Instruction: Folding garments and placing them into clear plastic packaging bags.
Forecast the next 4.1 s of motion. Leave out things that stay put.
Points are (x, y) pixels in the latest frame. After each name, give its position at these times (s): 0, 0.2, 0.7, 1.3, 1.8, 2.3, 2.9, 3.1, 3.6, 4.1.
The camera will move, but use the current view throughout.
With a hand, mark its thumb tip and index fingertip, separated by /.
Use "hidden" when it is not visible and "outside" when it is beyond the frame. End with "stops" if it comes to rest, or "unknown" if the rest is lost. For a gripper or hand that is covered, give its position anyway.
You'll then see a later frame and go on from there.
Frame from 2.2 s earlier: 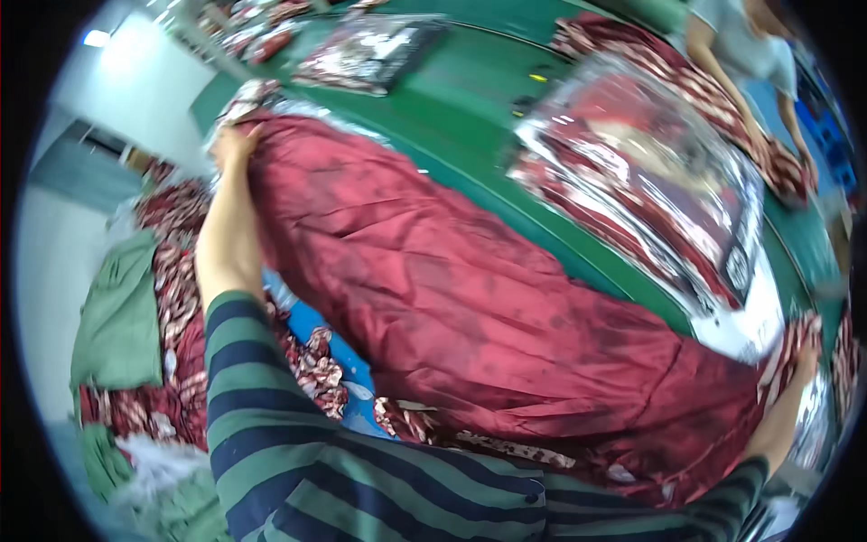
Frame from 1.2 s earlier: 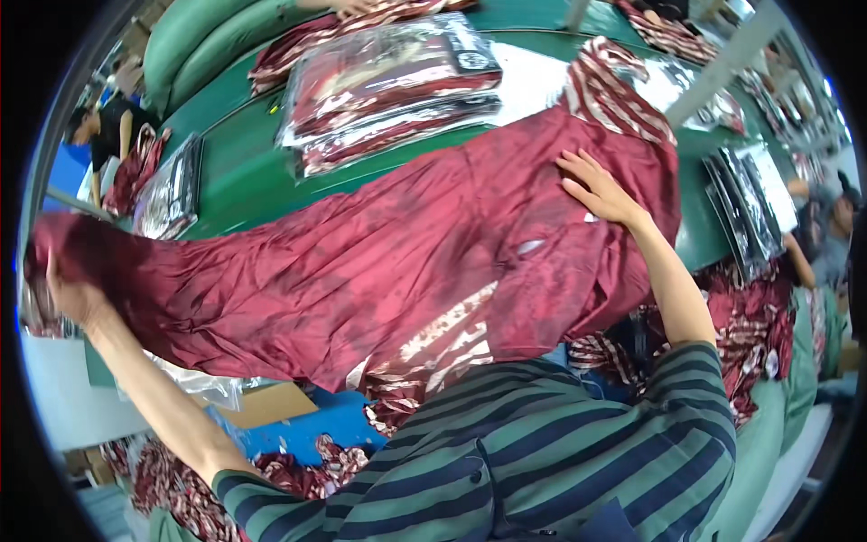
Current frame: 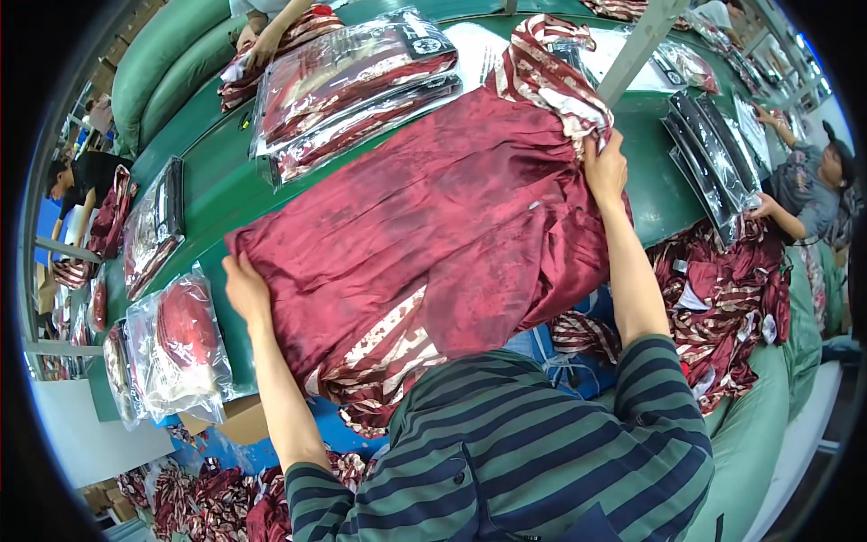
maroon and white striped costume garment: (433, 237) (406, 267) (402, 278) (395, 270) (381, 272) (386, 275) (400, 270) (395, 270) (400, 270) (375, 275)
flat clear packaging bag with black printed insert: (574, 60) (574, 60) (574, 60) (574, 60) (574, 60) (574, 60) (546, 63) outside outside outside
left hand: (244, 257)/(236, 261) (213, 295)/(207, 299) (227, 283)/(215, 279) (278, 294)/(271, 272) (380, 285)/(380, 253) (264, 291)/(271, 274) (250, 316)/(251, 294) stops
right hand: (592, 143)/(613, 136) (599, 193)/(613, 181) (570, 194)/(570, 171) (534, 128)/(555, 115) (534, 17)/(536, 21) (441, 236)/(396, 185) (559, 62)/(571, 73) outside unknown

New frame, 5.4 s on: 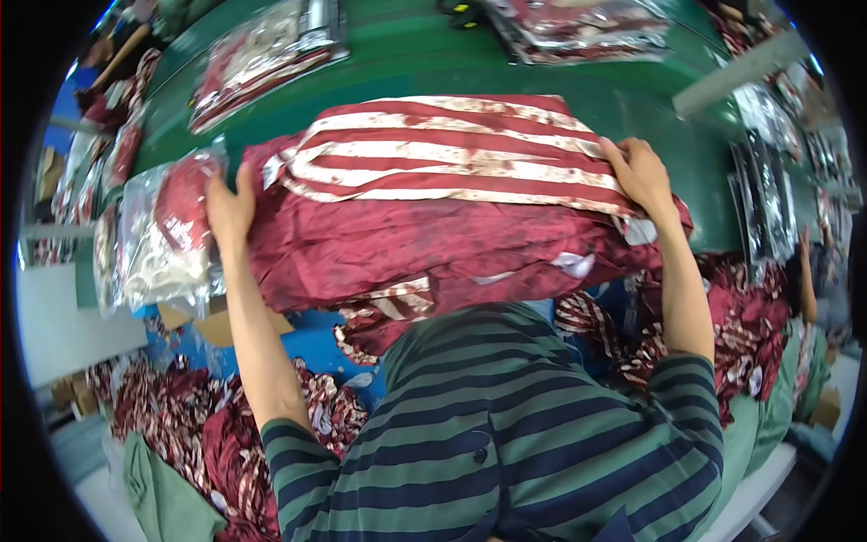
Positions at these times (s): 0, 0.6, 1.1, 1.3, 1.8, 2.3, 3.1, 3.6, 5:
maroon and white striped costume garment: (454, 210) (477, 181) (502, 179) (503, 175) (485, 187) (475, 181) (470, 212) (490, 222) (404, 209)
left hand: (243, 174)/(228, 173) (293, 121)/(277, 119) (340, 126)/(350, 101) (323, 126)/(330, 107) (308, 184)/(304, 166) (280, 111)/(282, 119) (239, 229)/(253, 256) (272, 219)/(266, 224) (289, 339)/(271, 320)
right hand: (600, 149)/(620, 149) (624, 96)/(642, 91) (642, 156)/(645, 125) (661, 156)/(668, 136) (668, 169)/(665, 153) (565, 90)/(587, 75) (636, 176)/(636, 158) (657, 132)/(660, 137) (394, 118)/(361, 86)

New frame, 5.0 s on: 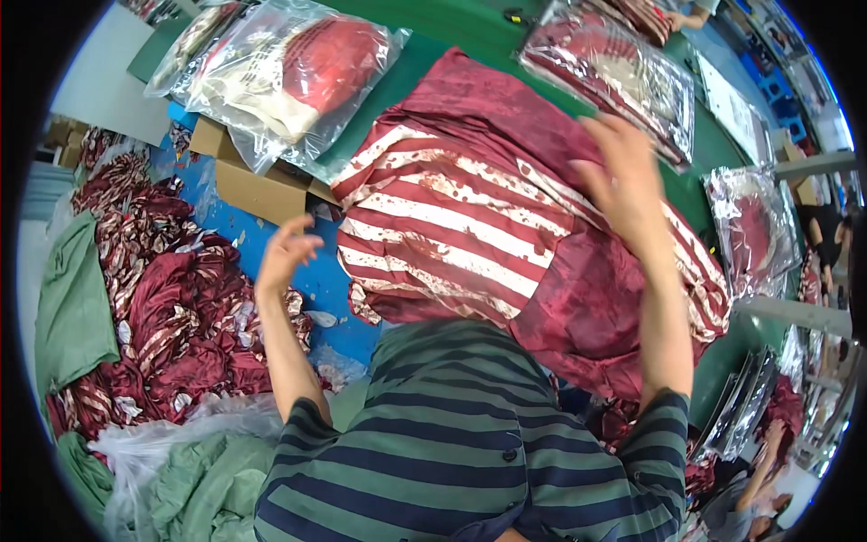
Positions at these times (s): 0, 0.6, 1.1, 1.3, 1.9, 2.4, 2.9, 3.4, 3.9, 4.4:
maroon and white striped costume garment: (522, 230) (523, 216) (525, 226) (561, 269) (569, 256) (581, 271) (599, 286) (560, 263) (564, 265) (576, 271)
left hand: (314, 250)/(308, 219) (301, 227)/(304, 213) (140, 41)/outside (563, 269)/(589, 281) (440, 148)/(451, 138) (431, 215)/(457, 191) (370, 152)/(385, 132) (374, 131)/(366, 117) (377, 107)/(372, 106) (399, 148)/(403, 134)
right hand: (584, 164)/(585, 119) (456, 133)/(441, 105) (475, 93)/(477, 57) (656, 161)/(640, 124) (749, 294)/(747, 265) (701, 375)/(722, 355) (731, 356)/(741, 340) (674, 368)/(675, 373) (718, 357)/(716, 367) (704, 376)/(716, 364)

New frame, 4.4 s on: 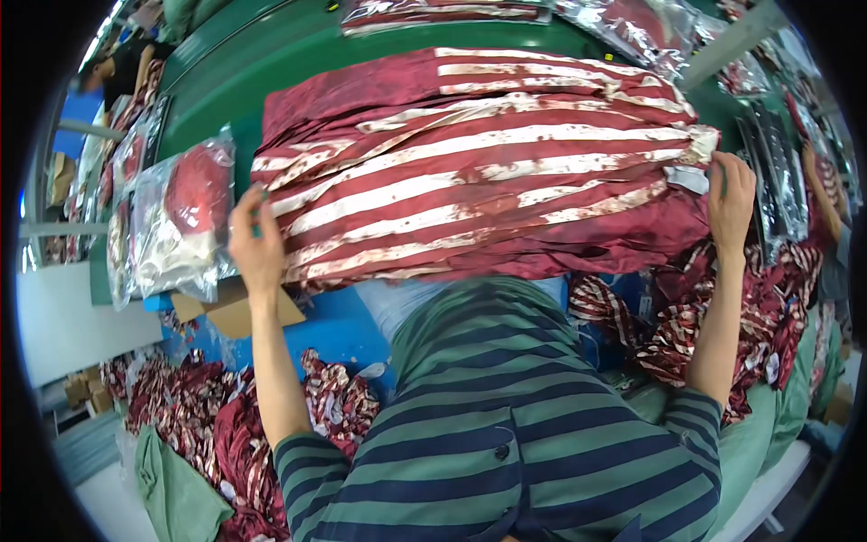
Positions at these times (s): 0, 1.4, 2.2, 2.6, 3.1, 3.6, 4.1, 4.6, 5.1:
maroon and white striped costume garment: (474, 176) (467, 181) (466, 181) (513, 206) (478, 179) (457, 179) (457, 176) (454, 177) (448, 175)
left hand: (273, 206)/(267, 194) (322, 183)/(295, 161) (451, 247)/(456, 233) (289, 321)/(287, 317) (283, 196)/(292, 162) (241, 211)/(237, 209) (253, 228)/(247, 198) (278, 229)/(287, 215) (286, 262)/(303, 240)
right hand: (707, 174)/(710, 153) (619, 123)/(631, 132) (673, 237)/(661, 231) (725, 216)/(722, 212) (663, 169)/(668, 159) (663, 150)/(665, 144) (641, 146)/(646, 142) (646, 151)/(650, 139) (618, 240)/(600, 214)

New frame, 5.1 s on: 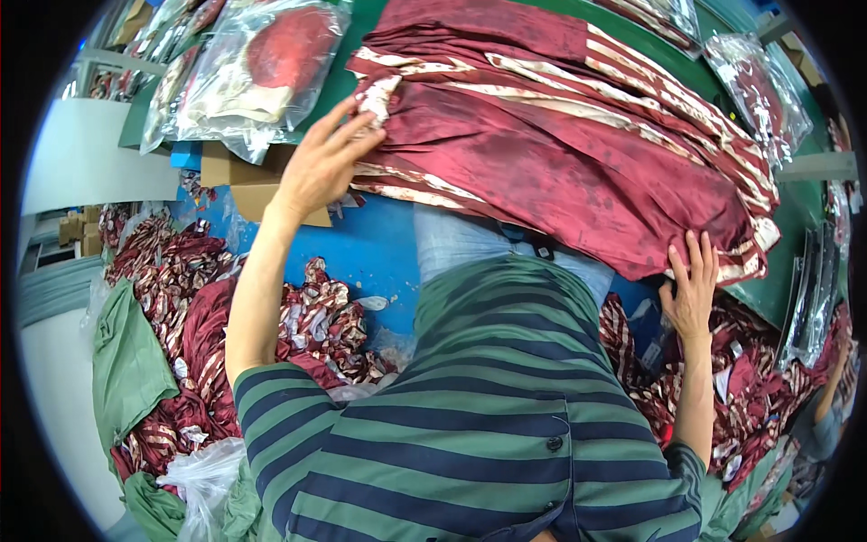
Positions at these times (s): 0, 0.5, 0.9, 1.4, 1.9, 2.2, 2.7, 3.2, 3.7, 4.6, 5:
maroon and white striped costume garment: (562, 142) (564, 150) (573, 147) (582, 121) (597, 135) (598, 133) (598, 127) (549, 102) (545, 102) (680, 148) (708, 169)
left hand: (358, 154)/(389, 137) (345, 169)/(367, 151) (321, 125)/(339, 103) (355, 55)/(355, 67) (336, 55)/(334, 63) (338, 38)/(334, 46) (355, 49)/(350, 55) (349, 38)/(346, 60) (339, 65)/(329, 70) (783, 204)/(772, 186) (766, 133)/(749, 113)
right hand: (676, 279)/(675, 247) (684, 272)/(677, 242) (701, 258)/(699, 227) (703, 169)/(705, 153) (646, 116)/(657, 115) (658, 119)/(667, 119) (730, 215)/(735, 223) (704, 171)/(706, 139) (544, 104)/(556, 81) (507, 107)/(505, 79) (672, 260)/(669, 238)

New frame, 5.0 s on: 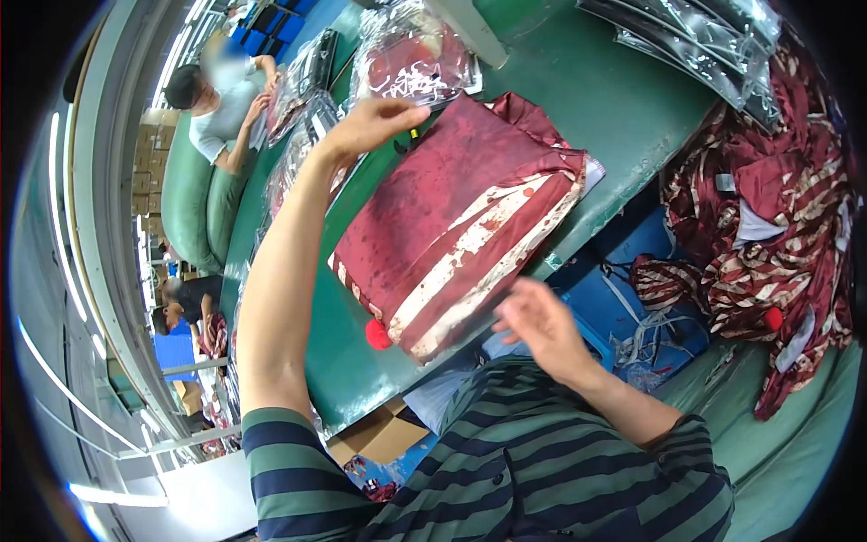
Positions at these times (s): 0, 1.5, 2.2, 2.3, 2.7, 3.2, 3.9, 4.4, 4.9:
maroon and white striped costume garment: (454, 224) (244, 308) (365, 333) (365, 333) (375, 325) (362, 352) (322, 422) stops
clear bag with red and cream mask: (295, 404) (295, 404) (295, 404) (295, 404) (295, 404) (295, 404) (301, 407) (303, 390) (354, 357)
left hand: (433, 116)/(426, 116) (233, 381)/(212, 366) (358, 385)/(348, 371) (333, 366)/(323, 355) (346, 335)/(328, 336) (348, 361)/(351, 355) (342, 411)/(351, 404) (319, 437)/(316, 412) (370, 372)/(372, 364)
right hand: (505, 316)/(505, 290) (270, 204)/(254, 200) (389, 217)/(371, 227) (337, 254)/(325, 251) (360, 267)/(350, 251) (364, 268)/(355, 242) (303, 358)/(322, 345) (276, 368)/(275, 354) (358, 239)/(334, 217)

